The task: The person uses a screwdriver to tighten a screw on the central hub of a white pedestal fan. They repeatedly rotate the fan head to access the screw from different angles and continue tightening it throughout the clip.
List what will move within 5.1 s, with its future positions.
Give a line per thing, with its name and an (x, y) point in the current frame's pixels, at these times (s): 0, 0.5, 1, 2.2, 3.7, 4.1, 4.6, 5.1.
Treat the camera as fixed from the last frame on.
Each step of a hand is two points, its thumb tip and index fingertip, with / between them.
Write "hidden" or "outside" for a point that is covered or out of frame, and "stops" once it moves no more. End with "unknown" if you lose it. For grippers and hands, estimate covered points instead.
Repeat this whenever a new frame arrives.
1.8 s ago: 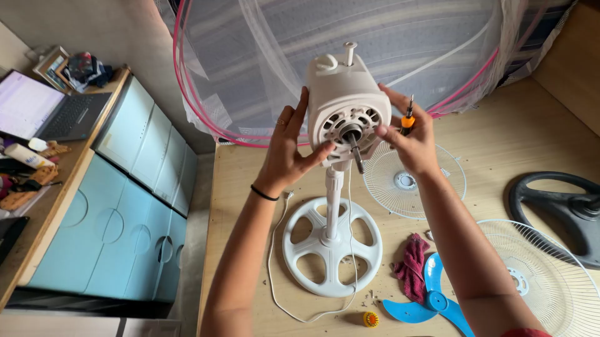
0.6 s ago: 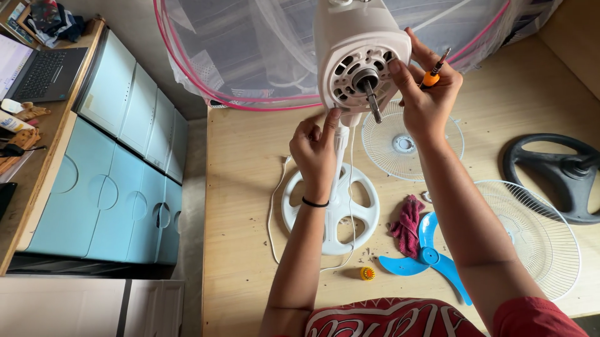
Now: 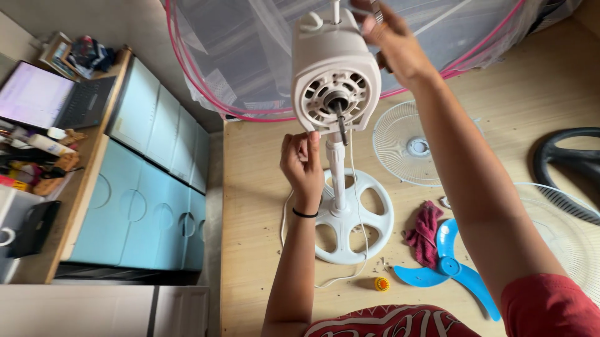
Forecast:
white pedestal fan with motor head: (335, 80) (336, 66) (334, 67) (324, 81) (325, 91) stops
orange and black screwdriver: (377, 16) (374, 39) (376, 45) hidden (348, 241) (351, 256) (361, 258) (404, 159)
left hand: (317, 131)/(316, 144) (314, 119)/(314, 127) (288, 118)/(281, 94) (299, 130)/(289, 56) (339, 232)/(346, 226) (337, 247)/(344, 245) (333, 247)/(343, 244) (294, 87)/(271, 46)
right hand: (364, 22)/outside (367, 65)/(352, 12) (368, 68)/(353, 13) (358, 113)/(353, 61) (341, 245)/(341, 236) (349, 261)/(348, 253) (351, 265)/(355, 258) (375, 153)/(375, 148)

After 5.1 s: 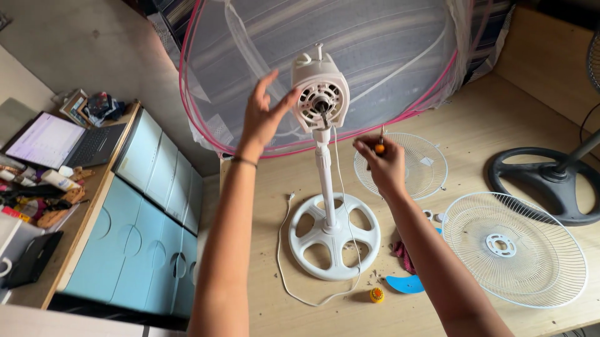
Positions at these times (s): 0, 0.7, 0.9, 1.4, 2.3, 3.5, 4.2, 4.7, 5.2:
orange and black screwdriver: (380, 147) (357, 114) (356, 115) (358, 107) (364, 115) (338, 120) (331, 112) (331, 109) (337, 112)
left hand: (294, 92)/(274, 72) (324, 87)/(304, 59) (323, 85)/(303, 57) (321, 86)/(301, 58) (316, 84)/(298, 61) (314, 80)/(292, 53) (315, 80)/(293, 52) (316, 80)/(294, 55) (316, 80)/(296, 57)
right hand: (358, 144)/(357, 142) (336, 110)/(335, 105) (334, 107)/(335, 101) (333, 105)/(352, 105) (340, 113)/(357, 112) (333, 120)/(332, 108) (331, 119)/(327, 108) (327, 115)/(338, 112) (332, 116)/(345, 118)

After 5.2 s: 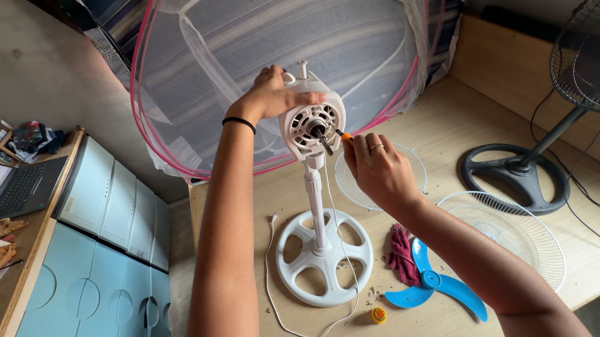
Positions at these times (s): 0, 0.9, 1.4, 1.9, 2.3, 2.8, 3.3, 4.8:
right hand: (344, 144)/(358, 145) (345, 152)/(363, 150) (348, 149)/(366, 149) (346, 151)/(363, 133) (342, 145)/(365, 144) (344, 152)/(362, 151) (343, 147)/(359, 148) (343, 152)/(366, 150)

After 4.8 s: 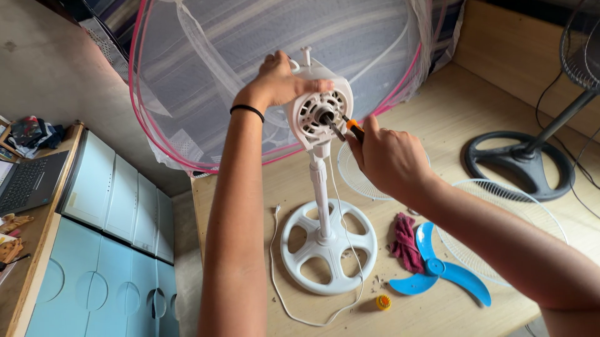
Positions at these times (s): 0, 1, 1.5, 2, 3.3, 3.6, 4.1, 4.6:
right hand: (350, 141)/(373, 137) (354, 132)/(372, 125) (351, 131)/(368, 132) (359, 136)/(372, 134) (357, 126)/(372, 131) (364, 137)/(374, 123) (354, 127)/(373, 134) (354, 138)/(367, 134)

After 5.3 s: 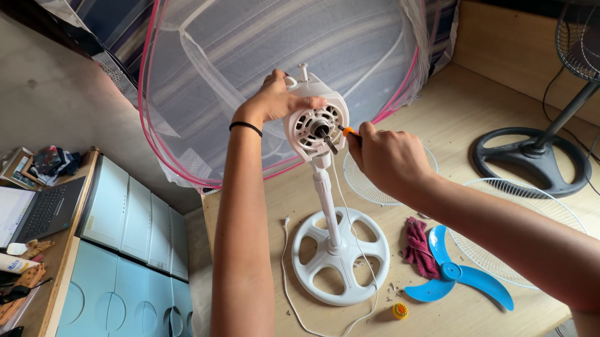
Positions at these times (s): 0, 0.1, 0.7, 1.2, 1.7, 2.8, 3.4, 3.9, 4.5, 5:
orange and black screwdriver: (350, 132) (350, 133) (352, 130) (355, 135) (351, 132) (357, 131) (352, 130) (389, 271) (379, 233) (394, 187)
left hand: (318, 107)/(285, 77) (319, 107)/(285, 79) (323, 106)/(287, 79) (323, 107)/(287, 77) (328, 105)/(288, 77) (328, 104)/(287, 75) (326, 101)/(287, 74) (324, 250)/(324, 251) (316, 202)/(316, 199) (313, 188)/(306, 179)
right hand: (347, 139)/(369, 145) (347, 143)/(370, 142) (351, 143)/(371, 133) (353, 146)/(373, 144) (361, 145)/(362, 136) (357, 140)/(373, 134) (350, 137)/(365, 134) (384, 270)/(385, 276) (387, 244)/(374, 217) (399, 197)/(389, 187)

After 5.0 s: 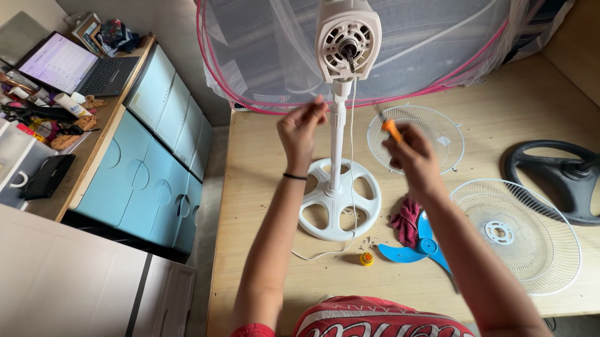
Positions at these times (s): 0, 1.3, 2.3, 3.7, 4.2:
orange and black screwdriver: (392, 130) outside hidden (396, 3) outside
left hand: (322, 104)/(320, 96) (304, 65)/(312, 54) (311, 65)/(316, 60) (315, 67)/(318, 71) (325, 60)/(319, 61)
right hand: (391, 138)/(389, 129) outside outside outside/(385, 7) outside

